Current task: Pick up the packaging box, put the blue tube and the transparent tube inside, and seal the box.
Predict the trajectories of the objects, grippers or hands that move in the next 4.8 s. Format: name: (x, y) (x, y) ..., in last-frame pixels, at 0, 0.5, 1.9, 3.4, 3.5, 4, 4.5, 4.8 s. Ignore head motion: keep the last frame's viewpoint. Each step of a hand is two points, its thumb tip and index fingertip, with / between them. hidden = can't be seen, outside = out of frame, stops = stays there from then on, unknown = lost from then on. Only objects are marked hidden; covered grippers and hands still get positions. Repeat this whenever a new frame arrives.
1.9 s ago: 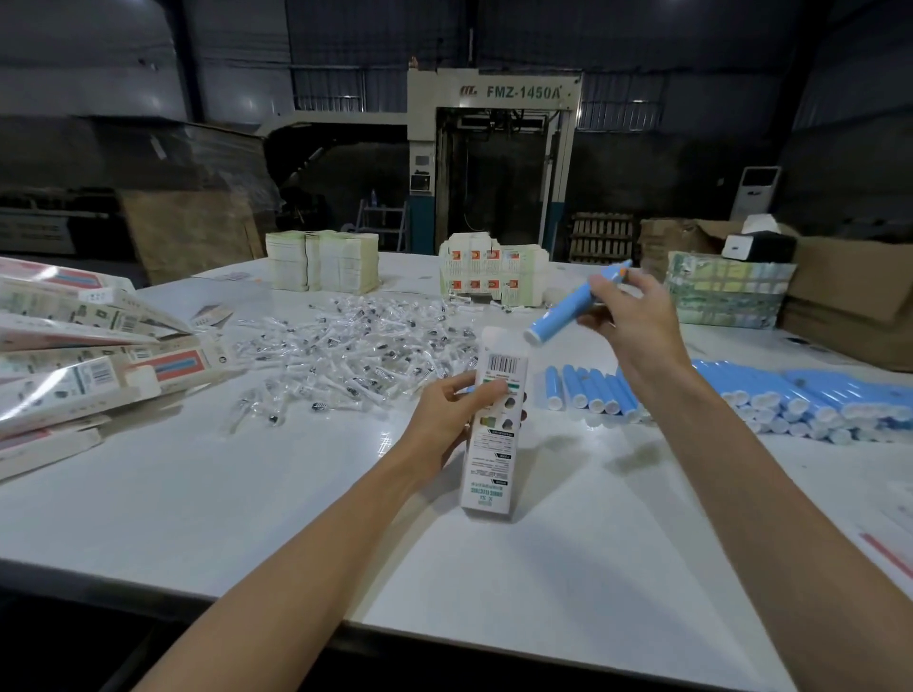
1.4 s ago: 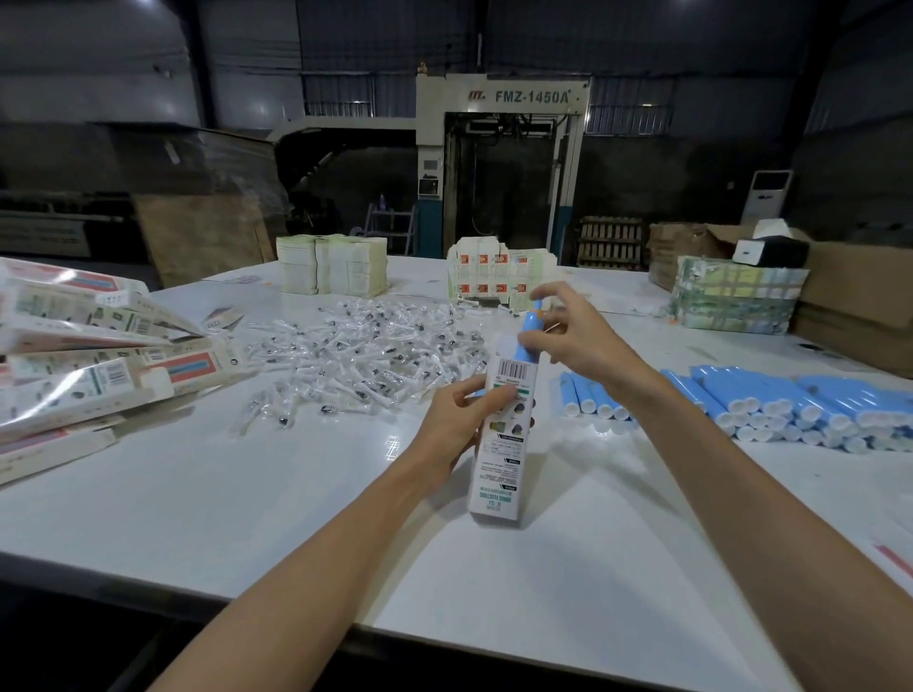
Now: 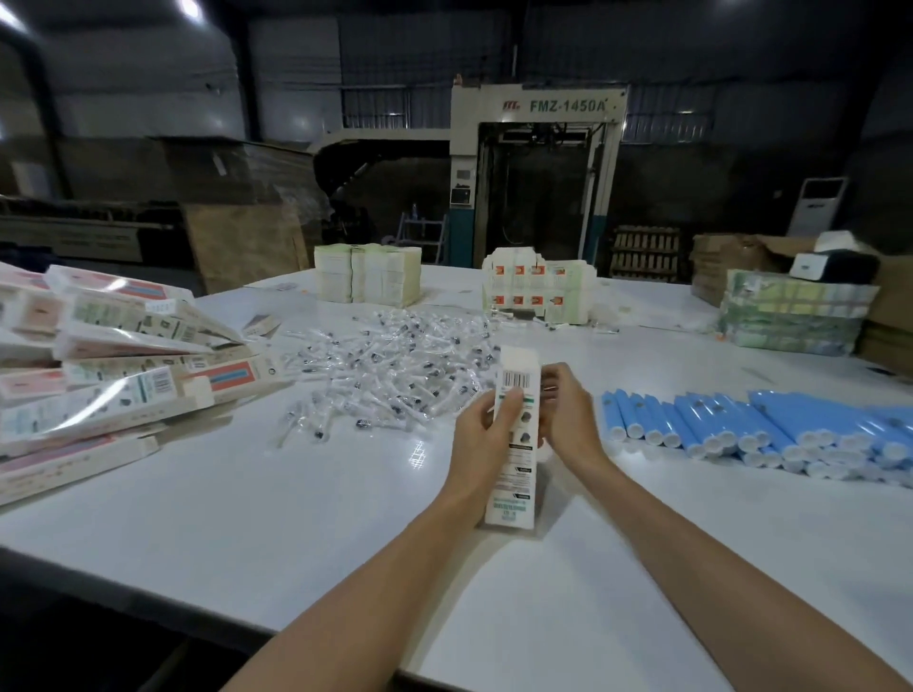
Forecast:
white printed packaging box: (515, 445) (544, 460) (560, 466) (574, 502) (571, 502) (575, 506) (567, 492) (561, 488)
transparent tube: (546, 388) (595, 327) hidden hidden hidden hidden hidden hidden
left hand: (515, 389)/(525, 395) (552, 397)/(552, 393) (557, 404)/(537, 358) (586, 432)/(575, 405) (586, 432)/(575, 406) (596, 447)/(571, 387) (581, 430)/(570, 389) (575, 424)/(559, 381)
right hand: (531, 394)/(527, 380) (619, 314)/(631, 296) (566, 408)/(567, 368) (600, 382)/(585, 402) (586, 390)/(578, 401) (585, 402)/(584, 406) (589, 398)/(568, 395) (576, 410)/(572, 392)

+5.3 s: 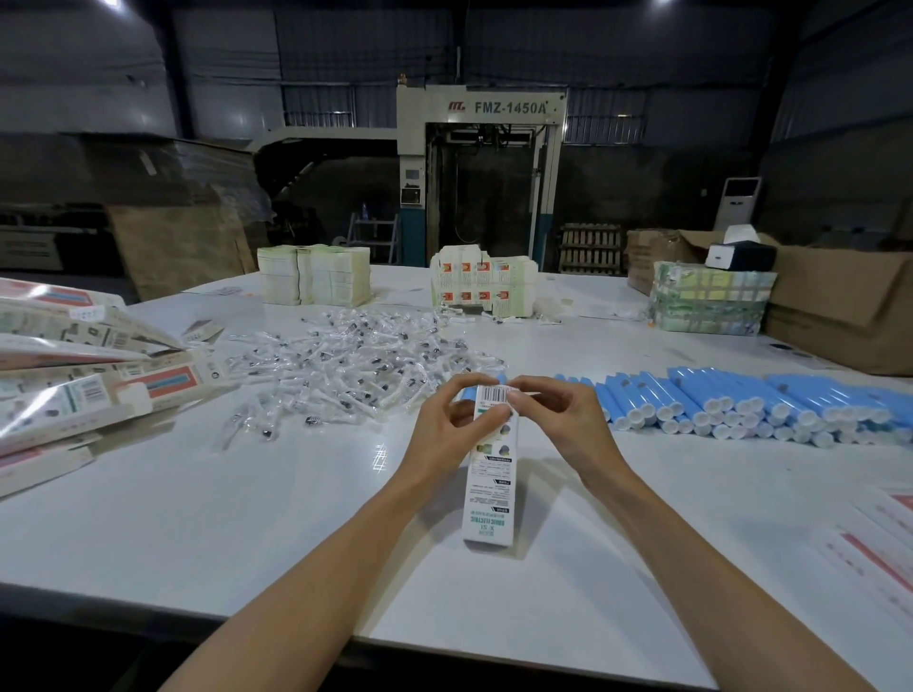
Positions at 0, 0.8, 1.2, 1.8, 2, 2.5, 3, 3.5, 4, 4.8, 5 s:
white printed packaging box: (492, 465) (567, 421) outside outside outside outside hidden hidden hidden hidden hidden
white printed packaging box: (57, 408) (57, 408) (57, 408) (57, 408) (57, 408) (57, 408) (57, 408) (57, 408) (73, 407) (358, 377) (451, 391)
left hand: (505, 405)/(494, 380) (517, 434)/(497, 378) (517, 456)/(524, 410) (508, 455)/(533, 425) (510, 459)/(531, 433) (502, 451)/(527, 440) (446, 459)/(457, 453) (216, 409)/(225, 370) (4, 425)/(18, 379) (308, 359)/(306, 364) (417, 370)/(419, 364)
right hand: (511, 390)/(506, 384) (559, 392)/(556, 388) outside outside outside (700, 357)/(707, 383) (482, 402)/(482, 426) (453, 422)/(459, 443) (443, 421)/(450, 445) (450, 418)/(451, 439) (480, 405)/(475, 412)

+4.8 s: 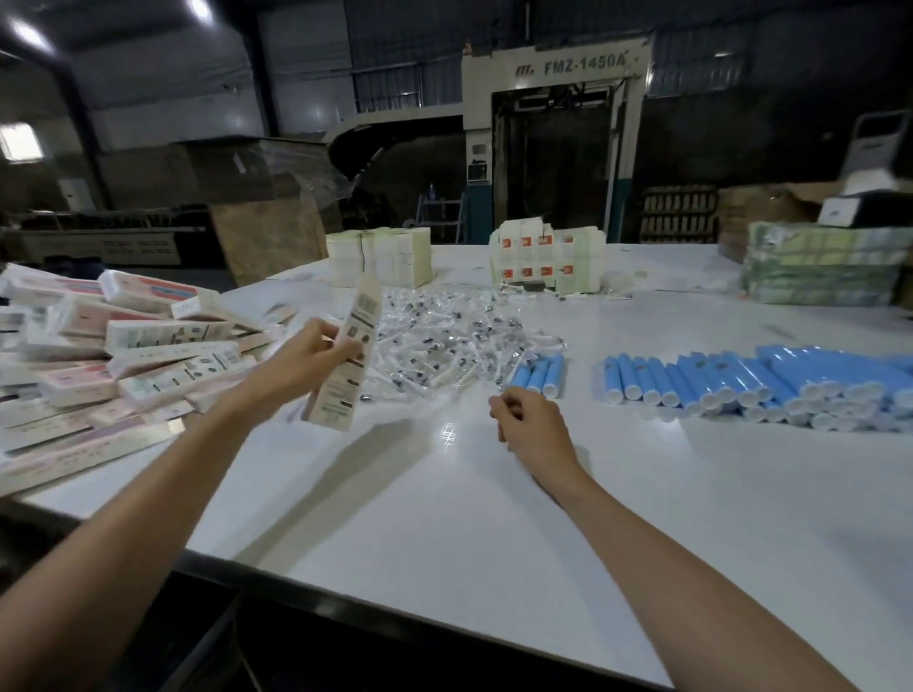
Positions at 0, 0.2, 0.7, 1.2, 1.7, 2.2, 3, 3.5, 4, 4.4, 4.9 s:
white printed packaging box: (347, 357) (453, 367) (484, 392) (490, 405) (503, 412) (512, 417) (403, 380) (389, 367) (509, 402) (532, 416) (526, 417)
blue tube: (553, 375) (553, 375) (552, 370) (572, 402) (610, 310) (583, 292) hidden hidden hidden hidden hidden
transparent tube: hidden hidden hidden hidden hidden hidden hidden hidden (575, 299) (569, 314) (546, 325)
left hand: (354, 339)/(352, 344) (459, 349)/(463, 344) (508, 381)/(506, 372) (523, 388)/(516, 374) (535, 400)/(526, 372) (546, 405)/(542, 380) (416, 367)/(421, 366) (411, 362)/(410, 361) (531, 390)/(523, 373) (548, 399)/(538, 375) (542, 397)/(545, 380)
right hand: (496, 398)/(497, 420) (528, 386)/(523, 393) (553, 394)/(549, 399) (575, 409)/(586, 408) (606, 302)/(640, 286) (566, 297)/(601, 238) (481, 390)/(472, 378) (429, 372)/(429, 398) (603, 320)/(595, 310) (599, 293)/(583, 295) (544, 323)/(541, 327)

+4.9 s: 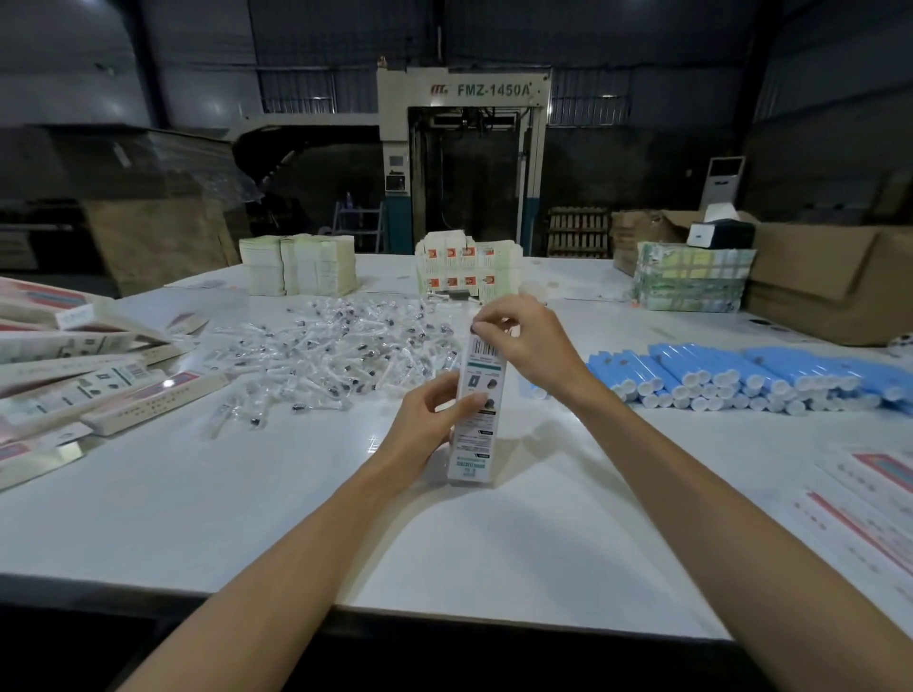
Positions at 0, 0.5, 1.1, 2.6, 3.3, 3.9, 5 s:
white printed packaging box: (478, 407) (475, 402) (488, 426) (493, 440) (495, 443) (492, 440) (515, 432)
left hand: (480, 394)/(481, 379) (484, 388)/(445, 328) (495, 404)/(469, 348) (503, 415)/(487, 356) (507, 419)/(487, 350) (500, 417)/(479, 363) (502, 421)/(472, 363)
right hand: (480, 326)/(478, 330) (487, 360)/(492, 327) (490, 370)/(483, 360) (509, 355)/(512, 358) (510, 365)/(507, 366) (500, 372)/(493, 364) (503, 400)/(493, 397)

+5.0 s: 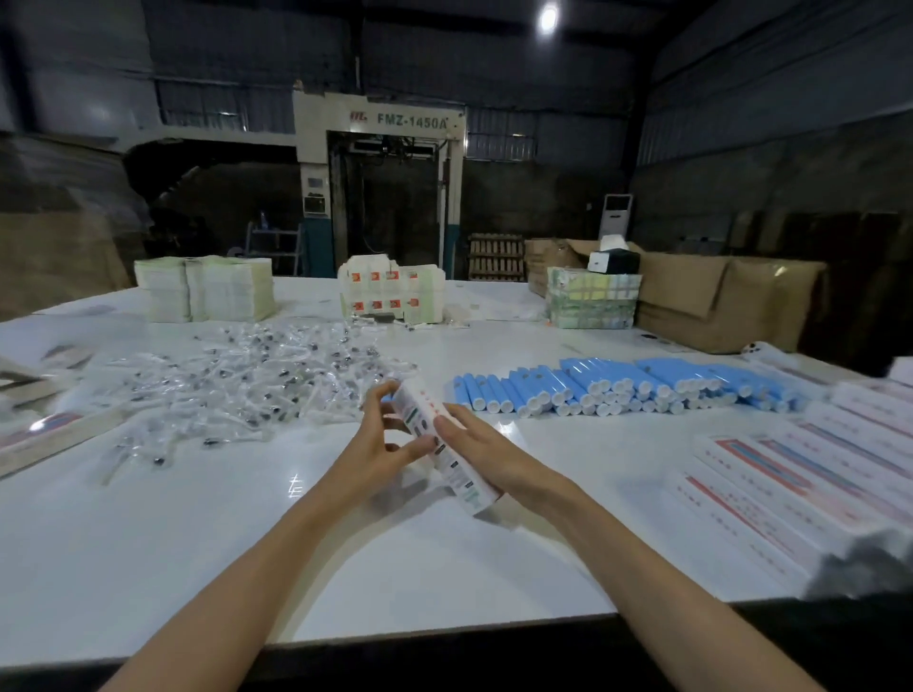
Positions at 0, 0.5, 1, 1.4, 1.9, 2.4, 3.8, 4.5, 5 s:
white printed packaging box: (445, 445) (691, 340) outside outside outside hidden hidden hidden hidden
white printed packaging box: hidden hidden hidden hidden hidden hidden (110, 345) (364, 414) (364, 417)
left hand: (433, 436)/(403, 382) (422, 453)/(435, 428) (420, 460)/(439, 452) (419, 462)/(441, 454) (399, 443)/(415, 435) (334, 415)/(330, 403) (110, 357)/(95, 365) (362, 389)/(364, 388) (366, 389)/(364, 386)
right hand: (433, 415)/(423, 413) (691, 351)/(707, 330) outside (866, 356)/(890, 353) (462, 337)/(479, 365) (376, 411)/(383, 438) (350, 425)/(358, 449) (404, 412)/(401, 391) (427, 428)/(422, 421)

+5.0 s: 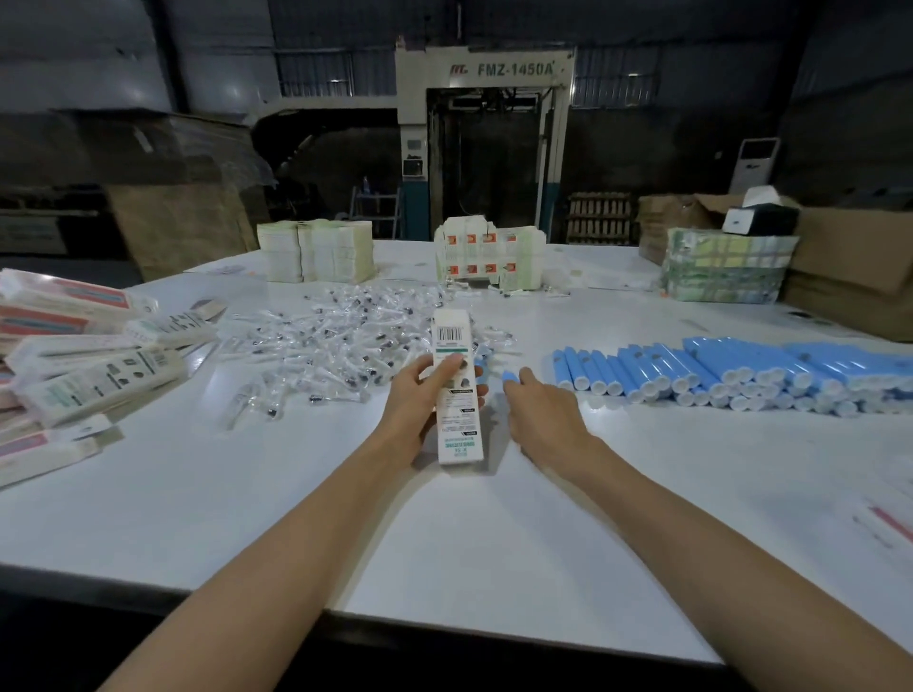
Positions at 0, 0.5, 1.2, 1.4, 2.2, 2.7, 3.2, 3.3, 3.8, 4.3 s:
white printed packaging box: (456, 390) (475, 399) (482, 404) (478, 403) (406, 385) (415, 384) (419, 383) (425, 383) (452, 385) (466, 387)
blue tube: (509, 378) (540, 364) (519, 281) (492, 302) hidden hidden hidden hidden hidden hidden
transparent tube: hidden hidden hidden hidden hidden hidden (465, 359) (469, 360) (525, 320) (472, 284)
left hand: (460, 361)/(458, 358) (486, 370)/(481, 358) (496, 372)/(489, 356) (490, 368)/(487, 352) (395, 348)/(398, 347) (403, 346)/(408, 341) (412, 344)/(413, 340) (418, 346)/(421, 343) (458, 358)/(448, 344) (487, 362)/(470, 337)
right hand: (522, 407)/(516, 398) (550, 375)/(552, 391) (506, 280)/(538, 227) (486, 316)/(490, 279) (474, 344)/(471, 332) (491, 358)/(476, 351) (472, 374)/(466, 368) (481, 367)/(474, 364) (518, 314)/(535, 289) (470, 277)/(473, 252)

